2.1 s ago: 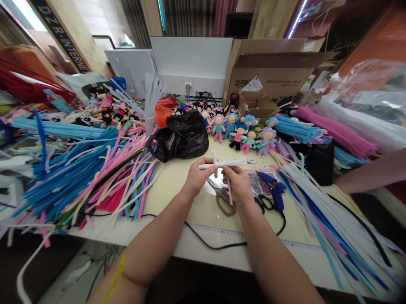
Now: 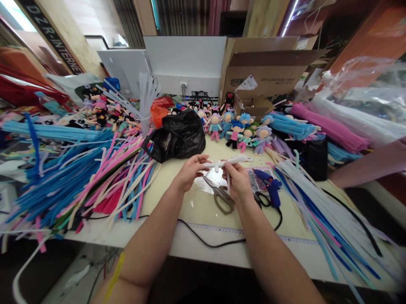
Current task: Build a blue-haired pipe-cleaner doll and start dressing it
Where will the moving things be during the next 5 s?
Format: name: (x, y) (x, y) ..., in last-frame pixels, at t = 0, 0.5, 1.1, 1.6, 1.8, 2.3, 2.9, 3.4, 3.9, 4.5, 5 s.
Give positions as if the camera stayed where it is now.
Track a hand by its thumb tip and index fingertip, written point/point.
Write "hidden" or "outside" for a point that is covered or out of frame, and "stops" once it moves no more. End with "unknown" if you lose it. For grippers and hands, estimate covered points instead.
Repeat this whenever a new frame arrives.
left hand: (210, 165)/(211, 159) (216, 166)/(216, 169) (212, 168)/(210, 162) (213, 163)/(212, 163) (211, 159)/(211, 172) (215, 165)/(212, 169) (216, 169)/(217, 170) (213, 162)/(214, 168) (215, 166)/(210, 166) (215, 168)/(212, 169) (215, 164)/(217, 168)

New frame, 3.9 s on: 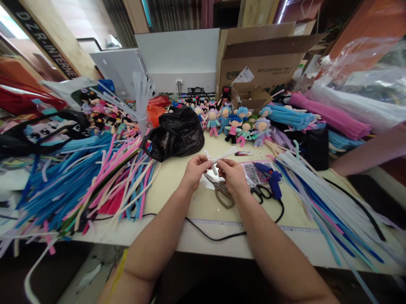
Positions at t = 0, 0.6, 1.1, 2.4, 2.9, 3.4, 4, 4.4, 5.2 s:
left hand: (213, 161)/(209, 162) (214, 164)/(211, 165) (213, 159)/(216, 164) (214, 164)/(212, 164) (208, 155)/(210, 161) (213, 163)/(210, 164) (214, 165)/(213, 161) (213, 164)/(212, 162) (210, 164)/(210, 162)

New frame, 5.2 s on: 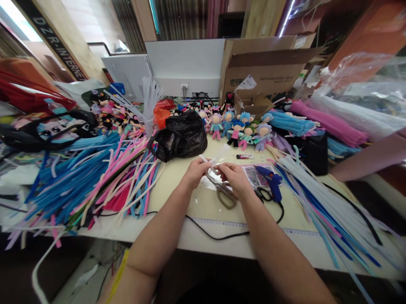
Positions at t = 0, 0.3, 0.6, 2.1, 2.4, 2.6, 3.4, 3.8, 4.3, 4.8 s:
blue hot glue gun: (271, 180) (271, 180) (271, 180) (277, 166) (275, 166) (275, 166) (274, 165) (277, 162) (257, 158) (245, 162)
right hand: (219, 166)/(215, 169) (250, 195)/(251, 202) (269, 189)/(279, 191) (268, 167)/(274, 176) (265, 167)/(272, 177) (266, 167)/(271, 176) (264, 167)/(269, 175) (268, 163)/(270, 170) (254, 158)/(251, 165) (240, 163)/(237, 170)

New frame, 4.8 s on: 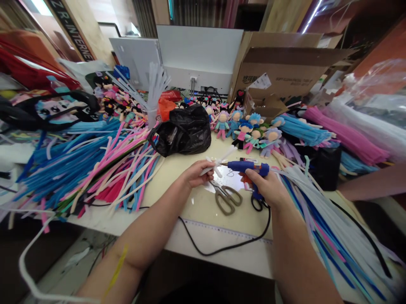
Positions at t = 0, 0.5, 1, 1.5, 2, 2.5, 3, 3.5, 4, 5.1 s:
blue hot glue gun: (251, 169) (250, 169) (250, 169) (251, 170) (250, 169) (251, 169) (250, 169) (251, 169) (250, 169) (285, 187)
left hand: (216, 165)/(213, 165) (216, 165)/(213, 166) (216, 166)/(213, 165) (216, 166)/(213, 166) (216, 166)/(213, 166) (216, 166)/(213, 165) (215, 165)/(213, 165) (215, 166)/(214, 165) (215, 166)/(214, 165) (221, 169)/(223, 169)
right hand: (245, 169)/(241, 175) (244, 169)/(242, 178) (243, 169)/(242, 177) (243, 169)/(242, 176) (243, 169)/(242, 176) (243, 169)/(241, 176) (243, 170)/(242, 176) (243, 170)/(241, 176) (242, 170)/(241, 175) (275, 189)/(276, 188)

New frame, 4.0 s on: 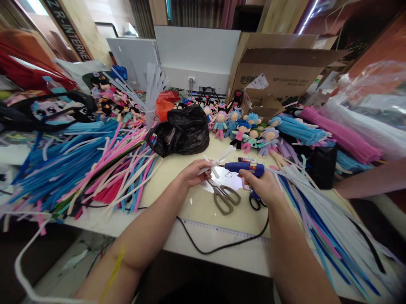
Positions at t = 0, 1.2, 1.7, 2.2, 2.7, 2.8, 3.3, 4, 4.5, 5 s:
white pipe-cleaner doll frame: (214, 163) (222, 165) (224, 169) (226, 175) (221, 166) (221, 166) (216, 160) (215, 160) (215, 159) (219, 162)
blue hot glue gun: (248, 169) (282, 186) (282, 194) stops
black-handled scissors: (252, 194) (252, 194) (252, 194) (247, 194) (243, 194) (240, 191) (246, 188) (227, 188) (228, 187) (233, 172)
left hand: (213, 166)/(212, 165) (219, 169)/(221, 168) (220, 171)/(223, 172) (223, 175)/(223, 177) (219, 170)/(221, 169) (218, 169)/(221, 168) (212, 162)/(218, 160) (212, 162)/(216, 161) (212, 162)/(216, 158) (216, 165)/(223, 162)
right hand: (240, 170)/(239, 174) (273, 188)/(274, 187) (278, 211)/(282, 205) (246, 179)/(246, 168) (244, 189)/(250, 188) (241, 187)/(248, 188) (241, 186)/(240, 178) (227, 193)/(220, 185) (230, 194)/(223, 188) (229, 163)/(232, 170)

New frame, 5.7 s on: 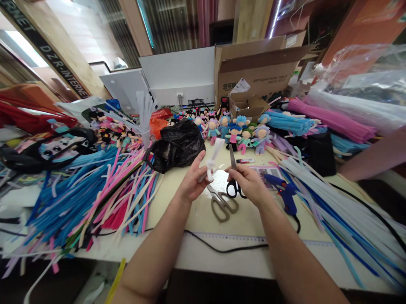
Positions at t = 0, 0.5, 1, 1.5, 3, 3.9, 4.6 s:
white pipe-cleaner doll frame: (211, 164) (206, 161) (209, 164) (210, 165) (222, 169) (218, 166) (213, 165)
black-handled scissors: (234, 175) (228, 181) (227, 186) (227, 187) (235, 183) (235, 181) (226, 191)
left hand: (209, 167)/(208, 155) (206, 165)/(208, 162) (208, 167)/(211, 161) (208, 167)/(208, 164) (220, 172)/(221, 171) (217, 169)/(217, 167) (212, 167)/(212, 165)
right hand: (229, 171)/(227, 177) (227, 180)/(220, 165) (225, 185)/(216, 169) (225, 186)/(215, 169) (224, 173)/(226, 177) (230, 172)/(224, 175) (221, 184)/(216, 177)

